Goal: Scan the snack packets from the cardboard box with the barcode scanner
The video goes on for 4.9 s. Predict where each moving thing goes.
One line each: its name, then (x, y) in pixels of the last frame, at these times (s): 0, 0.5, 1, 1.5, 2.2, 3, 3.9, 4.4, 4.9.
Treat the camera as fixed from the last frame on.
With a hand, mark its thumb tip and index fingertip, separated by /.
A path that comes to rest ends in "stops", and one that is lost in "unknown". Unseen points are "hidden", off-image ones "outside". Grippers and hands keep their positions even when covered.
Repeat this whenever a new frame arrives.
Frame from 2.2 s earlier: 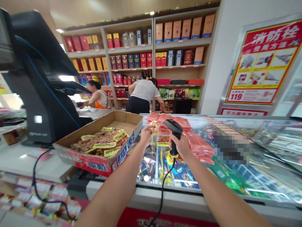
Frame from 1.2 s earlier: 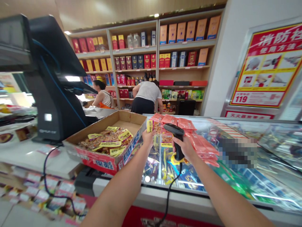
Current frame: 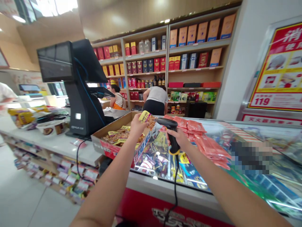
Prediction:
black barcode scanner: (171, 131) (173, 137) (188, 136) (186, 138) (184, 142) (183, 141) (175, 137) (188, 139) (187, 142)
yellow-labelled snack packet: hidden hidden (165, 138) (165, 135) (164, 132) (163, 131) hidden hidden hidden
yellow-labelled snack packet: (177, 141) (177, 141) (177, 141) (177, 141) (177, 141) (177, 141) (176, 145) (176, 146) (167, 134)
left hand: (148, 123)/(143, 115) (155, 132)/(158, 126) (178, 154)/(178, 146) unknown
right hand: (165, 130)/(168, 135) (168, 136)/(170, 141) (183, 135)/(184, 140) (182, 138)/(183, 142) (179, 141)/(182, 144) (178, 139)/(180, 142) (170, 137)/(172, 141) (183, 137)/(185, 143) (182, 141)/(184, 144)

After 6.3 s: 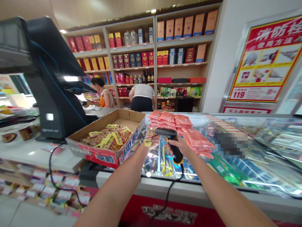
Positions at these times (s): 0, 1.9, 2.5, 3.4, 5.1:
black barcode scanner: (172, 141) (204, 139) (172, 133) (177, 136) (162, 130)
pink snack packet: hidden hidden (159, 133) (154, 130) (126, 128)
right hand: (168, 141)/(168, 142) (200, 136)/(199, 139) (170, 130)/(171, 134) (172, 134)/(172, 140) (157, 127)/(159, 130)

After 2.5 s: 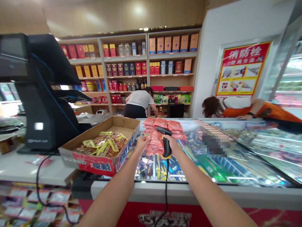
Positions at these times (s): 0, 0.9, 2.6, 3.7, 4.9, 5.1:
black barcode scanner: (166, 138) (170, 140) (156, 135) (170, 137) (173, 140) (168, 136)
pink snack packet: (154, 138) (149, 136) (121, 135) (117, 138) stops
pink snack packet: hidden hidden hidden (157, 140) (151, 138) (146, 131)
left hand: (152, 136)/(148, 141) (140, 131)/(141, 133) (127, 145)/(130, 144) (153, 137)/(149, 141) (145, 134)/(146, 136) (139, 126)/(140, 128)
right hand: (164, 135)/(165, 139) (166, 139)/(166, 144) (152, 133)/(154, 135) (166, 136)/(167, 139) (169, 139)/(168, 140) (164, 134)/(165, 137)

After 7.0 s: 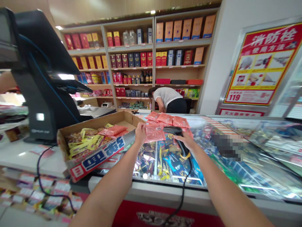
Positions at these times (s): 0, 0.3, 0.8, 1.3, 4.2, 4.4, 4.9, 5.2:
black barcode scanner: (178, 137) (178, 138) (178, 138) (156, 125) (195, 142) (183, 144) (170, 162) (160, 170)
pink snack packet: (154, 132) (155, 133) (154, 133) (129, 116) (109, 132) stops
pink snack packet: hidden hidden hidden hidden (158, 146) (150, 141) (143, 140) (143, 138)
left hand: (144, 126)/(145, 127) (144, 126)/(146, 127) (144, 127)/(146, 128) (117, 111)/(120, 111) (162, 150)/(158, 153) (148, 139)/(145, 141) (136, 134)/(135, 137) (131, 133)/(132, 139)
right hand: (173, 137)/(173, 137) (173, 137)/(173, 138) (173, 137)/(172, 138) (150, 125)/(151, 125) (189, 140)/(191, 137) (176, 142)/(177, 146) (161, 162)/(164, 165) (149, 171)/(152, 174)

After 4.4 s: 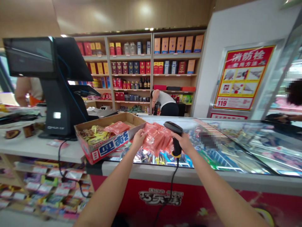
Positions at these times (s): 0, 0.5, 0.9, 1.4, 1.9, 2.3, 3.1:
black barcode scanner: (175, 136) (165, 147) (158, 153) (159, 149) (166, 130) (166, 136) (160, 143)
pink snack packet: (150, 134) (144, 134) (144, 133) (144, 130) (130, 119) (120, 126) (120, 126)
left hand: (148, 134)/(146, 136) (139, 130)/(138, 133) (135, 130)/(135, 134) (135, 128)/(136, 133) (125, 113)/(126, 112) (138, 128)/(139, 128) (142, 139)/(140, 136)
right hand: (170, 134)/(171, 137) (159, 147)/(161, 150) (151, 154)/(153, 156) (153, 150)/(155, 153) (162, 129)/(161, 133) (162, 134)/(162, 137) (156, 140)/(157, 143)

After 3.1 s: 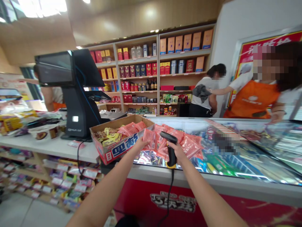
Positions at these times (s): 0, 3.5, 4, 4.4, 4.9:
black barcode scanner: (170, 145) (168, 138) (156, 123) (158, 124) (178, 134)
pink snack packet: (150, 139) (150, 122) (142, 122) (132, 122) (132, 122)
left hand: (152, 141)/(149, 137) (152, 127)/(150, 127) unknown
right hand: (166, 142)/(167, 145) (165, 135)/(165, 140) (152, 119)/(152, 122) (154, 120)/(154, 123) (172, 130)/(174, 134)

